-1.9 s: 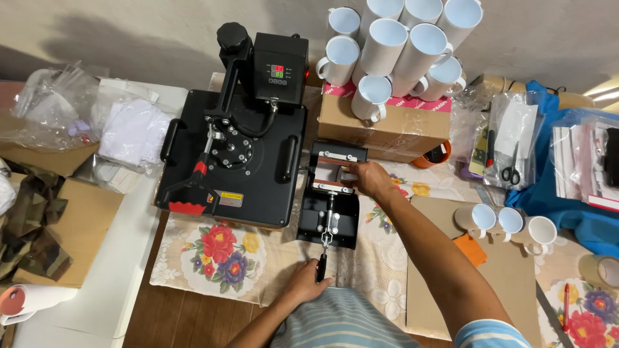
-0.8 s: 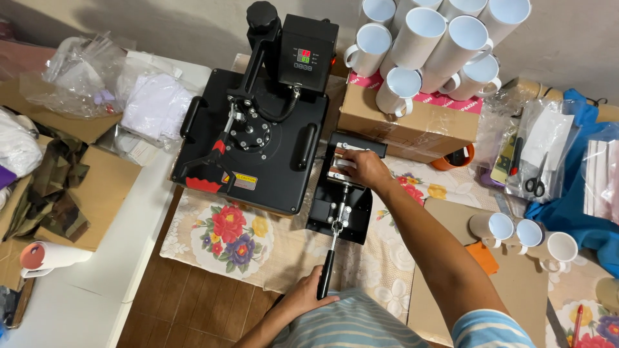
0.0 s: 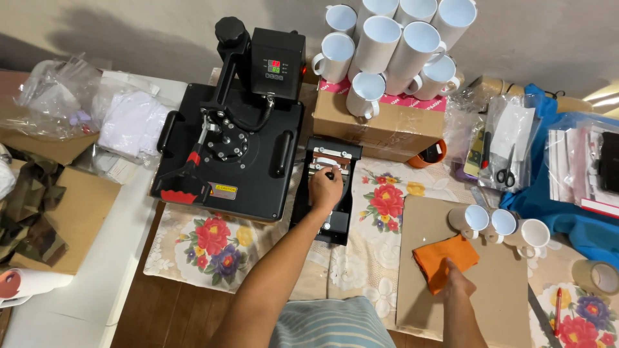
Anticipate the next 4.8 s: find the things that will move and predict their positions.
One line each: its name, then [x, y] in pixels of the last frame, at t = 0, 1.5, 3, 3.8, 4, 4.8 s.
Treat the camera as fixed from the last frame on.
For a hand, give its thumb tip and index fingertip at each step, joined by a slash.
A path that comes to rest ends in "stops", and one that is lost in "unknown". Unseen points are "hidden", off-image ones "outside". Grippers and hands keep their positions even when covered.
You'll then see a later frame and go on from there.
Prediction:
orange cloth: [445, 260] [322, 226] stops
right hand: [449, 257]/[467, 287] [324, 232]/[328, 212] stops

